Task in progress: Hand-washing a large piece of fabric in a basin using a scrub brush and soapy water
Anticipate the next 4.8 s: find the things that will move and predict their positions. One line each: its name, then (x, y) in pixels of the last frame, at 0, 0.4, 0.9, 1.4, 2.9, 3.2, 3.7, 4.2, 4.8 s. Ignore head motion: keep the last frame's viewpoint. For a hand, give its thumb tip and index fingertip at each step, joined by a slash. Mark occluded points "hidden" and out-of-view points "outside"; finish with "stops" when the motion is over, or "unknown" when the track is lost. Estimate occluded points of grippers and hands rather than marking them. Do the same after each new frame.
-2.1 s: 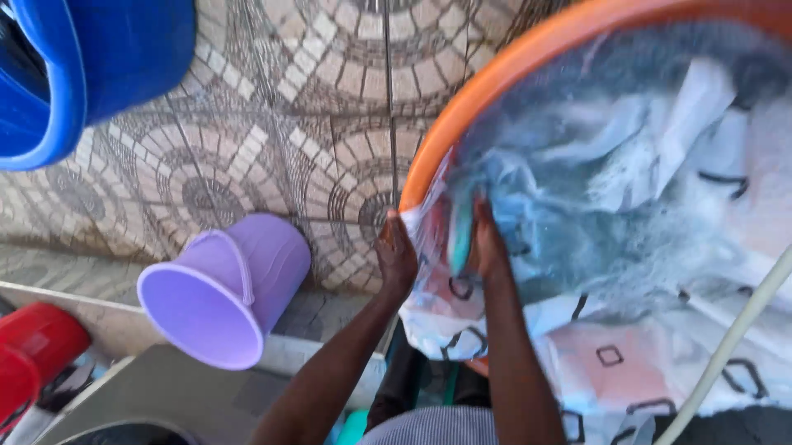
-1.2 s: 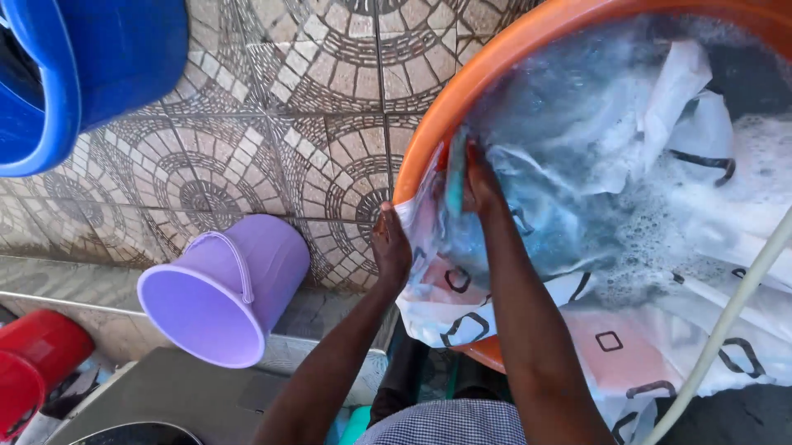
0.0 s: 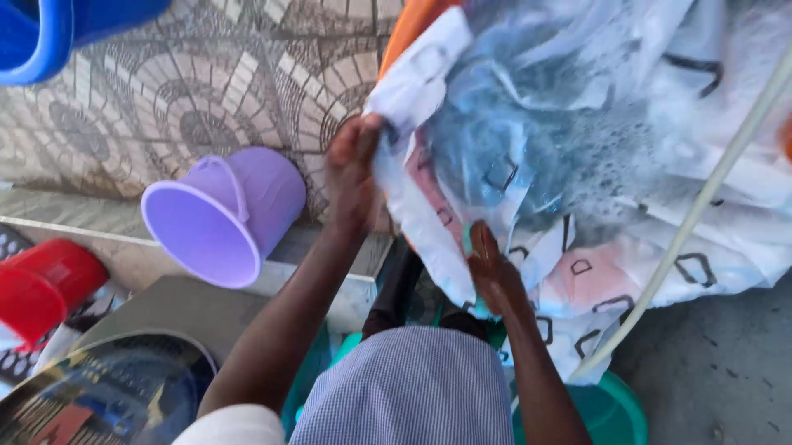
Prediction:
teal-bristled scrub brush: (475, 266) (511, 221) (476, 182) (436, 169) (541, 141) (439, 172) (421, 184) (441, 171) (414, 162)
large white patterned fabric: (600, 192) (603, 177) (572, 177) (599, 175) (613, 175) (605, 165) (603, 164) (577, 180) (586, 159)
left hand: (374, 124)/(383, 132) (319, 188)/(320, 196) (361, 134)/(372, 125) (392, 167)/(377, 142) (381, 154)/(396, 147) (346, 121)/(363, 114) (363, 108)/(390, 122) (366, 130)/(375, 135) (348, 126)/(372, 140)
right hand: (474, 259)/(467, 240) (496, 216)/(526, 183) (480, 167)/(478, 164) (434, 141)/(440, 127) (556, 108)/(596, 93) (438, 155)/(452, 118) (424, 153)/(444, 127) (444, 141)/(455, 133) (421, 126)/(440, 111)

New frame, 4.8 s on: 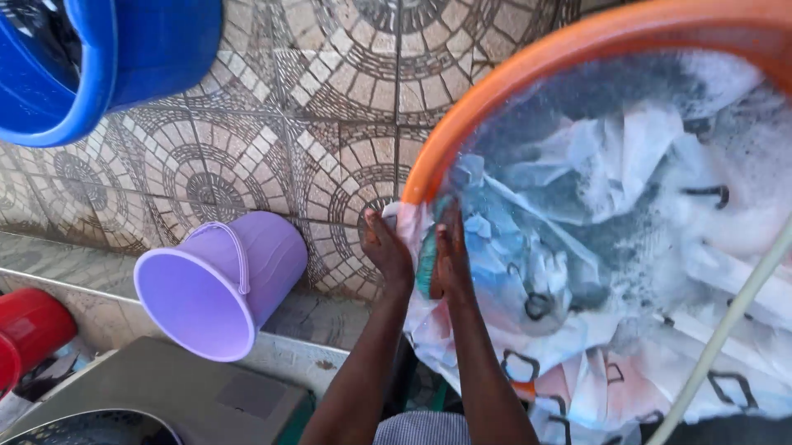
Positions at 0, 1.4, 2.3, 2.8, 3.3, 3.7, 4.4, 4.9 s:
teal-bristled scrub brush: (432, 250) (469, 256) (488, 338) (507, 254) (510, 259) (438, 220) (447, 195) (452, 195)
large white patterned fabric: (613, 272) (601, 278) (691, 320) (621, 283) (607, 272) (610, 263) stops
left hand: (372, 214)/(393, 228) (309, 212)/(312, 217) (499, 187)/(495, 188) (353, 180)/(353, 178) (376, 197)/(378, 200) (408, 158)/(409, 163) (402, 164)/(402, 164) (412, 168)/(414, 167)
right hand: (442, 218)/(459, 203) (469, 243)/(490, 220) (500, 311)/(514, 286) (502, 241)/(533, 222) (522, 220)/(538, 211) (448, 199)/(473, 177) (451, 176)/(454, 168) (466, 168)/(456, 169)

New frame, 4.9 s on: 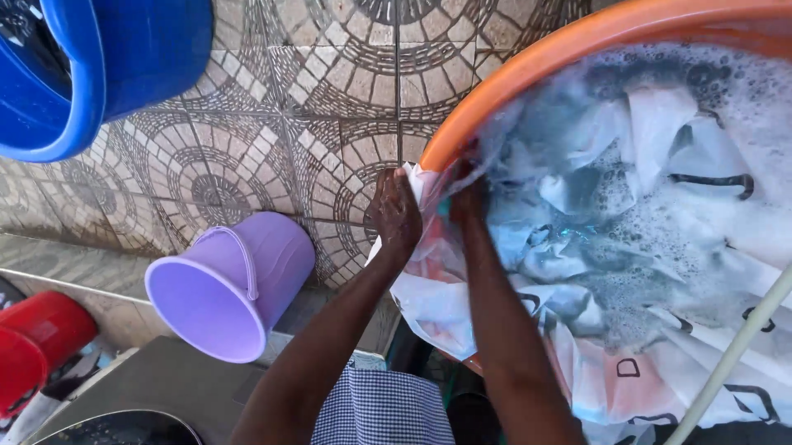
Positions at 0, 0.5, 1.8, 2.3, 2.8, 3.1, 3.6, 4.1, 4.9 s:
teal-bristled scrub brush: (448, 198) (499, 270) (459, 216) (434, 258) (470, 249) (456, 288) (522, 305) (490, 270) (467, 347)
large white patterned fabric: (619, 266) (641, 278) (621, 238) (629, 282) (637, 277) (623, 275) (621, 279) (599, 284) (620, 283)
left hand: (403, 176)/(406, 173) (442, 312)/(433, 305) (395, 210)/(411, 228) (356, 239)/(366, 225) (415, 284)/(418, 284) (386, 245)/(391, 251) (324, 206)/(336, 216) (409, 268)/(385, 239) (371, 207)/(374, 205)
right hand: (460, 169)/(451, 170) (507, 239)/(524, 206) (443, 244)/(449, 235) (462, 233)/(447, 216) (488, 225)/(487, 205) (452, 284)/(468, 244) (511, 294)/(540, 255) (487, 239)/(497, 225) (462, 343)/(469, 301)

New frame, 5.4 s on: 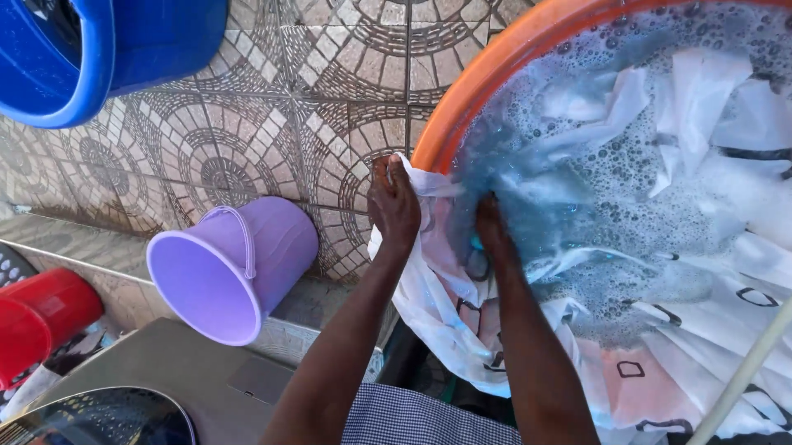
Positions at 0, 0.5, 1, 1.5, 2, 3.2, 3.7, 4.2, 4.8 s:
teal-bristled scrub brush: (478, 235) (458, 204) (454, 211) (454, 204) (457, 200) (474, 301) (478, 296) (439, 222) (438, 223)
large white patterned fabric: (619, 260) (619, 247) (635, 256) (631, 247) (646, 253) (656, 268) (654, 262) (630, 254) (621, 248)
left hand: (395, 164)/(396, 165) (402, 174)/(398, 157) (395, 183)/(395, 171) (405, 176)/(398, 170) (406, 175)/(401, 152) (376, 185)/(387, 216) (387, 175)/(387, 204) (403, 165)/(406, 189) (403, 180)/(406, 189)
right hand: (476, 211)/(484, 190) (461, 195)/(471, 172) (467, 173)/(464, 189) (462, 182)/(465, 168) (457, 183)/(464, 167) (466, 283)/(485, 251) (461, 286)/(484, 240) (439, 198)/(462, 173) (450, 192)/(465, 179)

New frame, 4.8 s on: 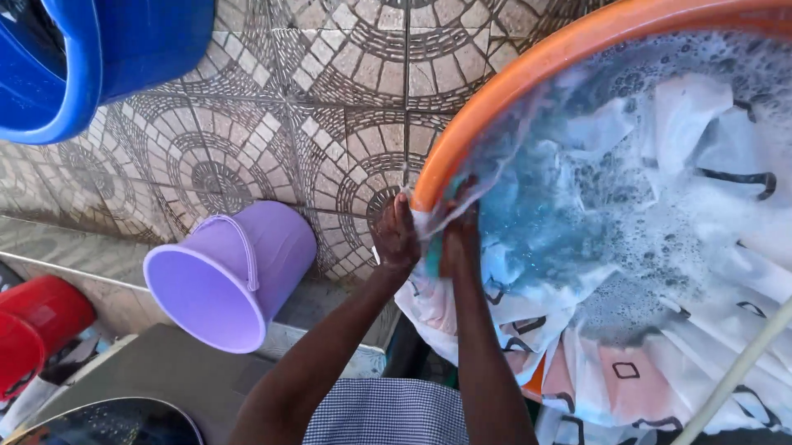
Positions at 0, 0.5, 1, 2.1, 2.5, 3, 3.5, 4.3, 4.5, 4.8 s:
teal-bristled scrub brush: (439, 237) (438, 239) (450, 277) (448, 193) (435, 229) (468, 248) (467, 206) (450, 195) (470, 195) (450, 268)
large white patterned fabric: (619, 272) (623, 275) (609, 276) (614, 272) (624, 263) (636, 265) (617, 279) (624, 267) (618, 264) (641, 274)
left hand: (407, 201)/(410, 209) (408, 206)/(401, 188) (294, 173)/(315, 205) (396, 161)/(411, 180) (288, 153)/(304, 168) (410, 181)/(404, 159) (404, 188)/(405, 161) (412, 188)/(409, 162) (410, 181)/(408, 155) (434, 196)/(422, 179)
right hand: (452, 208)/(465, 193) (447, 206)/(451, 204) (453, 251)/(470, 222) (459, 165)/(462, 159) (442, 197)/(479, 173) (469, 221)/(489, 190) (480, 184)/(488, 170) (467, 180)/(477, 164) (472, 162)/(475, 167) (454, 233)/(478, 214)

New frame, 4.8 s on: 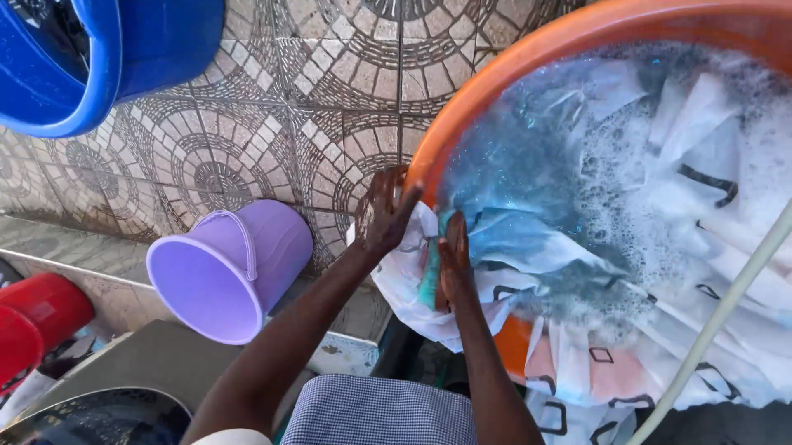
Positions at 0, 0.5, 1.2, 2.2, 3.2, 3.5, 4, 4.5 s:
teal-bristled scrub brush: (436, 260) (493, 341) (494, 229) (443, 223) (440, 234) (445, 184) (460, 169) (457, 162)
large white patterned fabric: (606, 260) (633, 289) (615, 257) (597, 247) (605, 255) (599, 250) (601, 259) (598, 248)
left hand: (419, 190)/(408, 176) (433, 206)/(407, 241) (378, 176)/(373, 190) (391, 180)/(386, 189) (400, 204)/(388, 179) (403, 206)/(394, 180) (398, 192)/(391, 177) (399, 197)/(392, 174)
right hand: (438, 226)/(462, 210) (510, 319)/(513, 278) (488, 219)/(523, 191) (450, 202)/(464, 181) (446, 207)/(458, 187) (455, 182)/(452, 176) (472, 140)/(455, 166) (461, 152)/(469, 132)

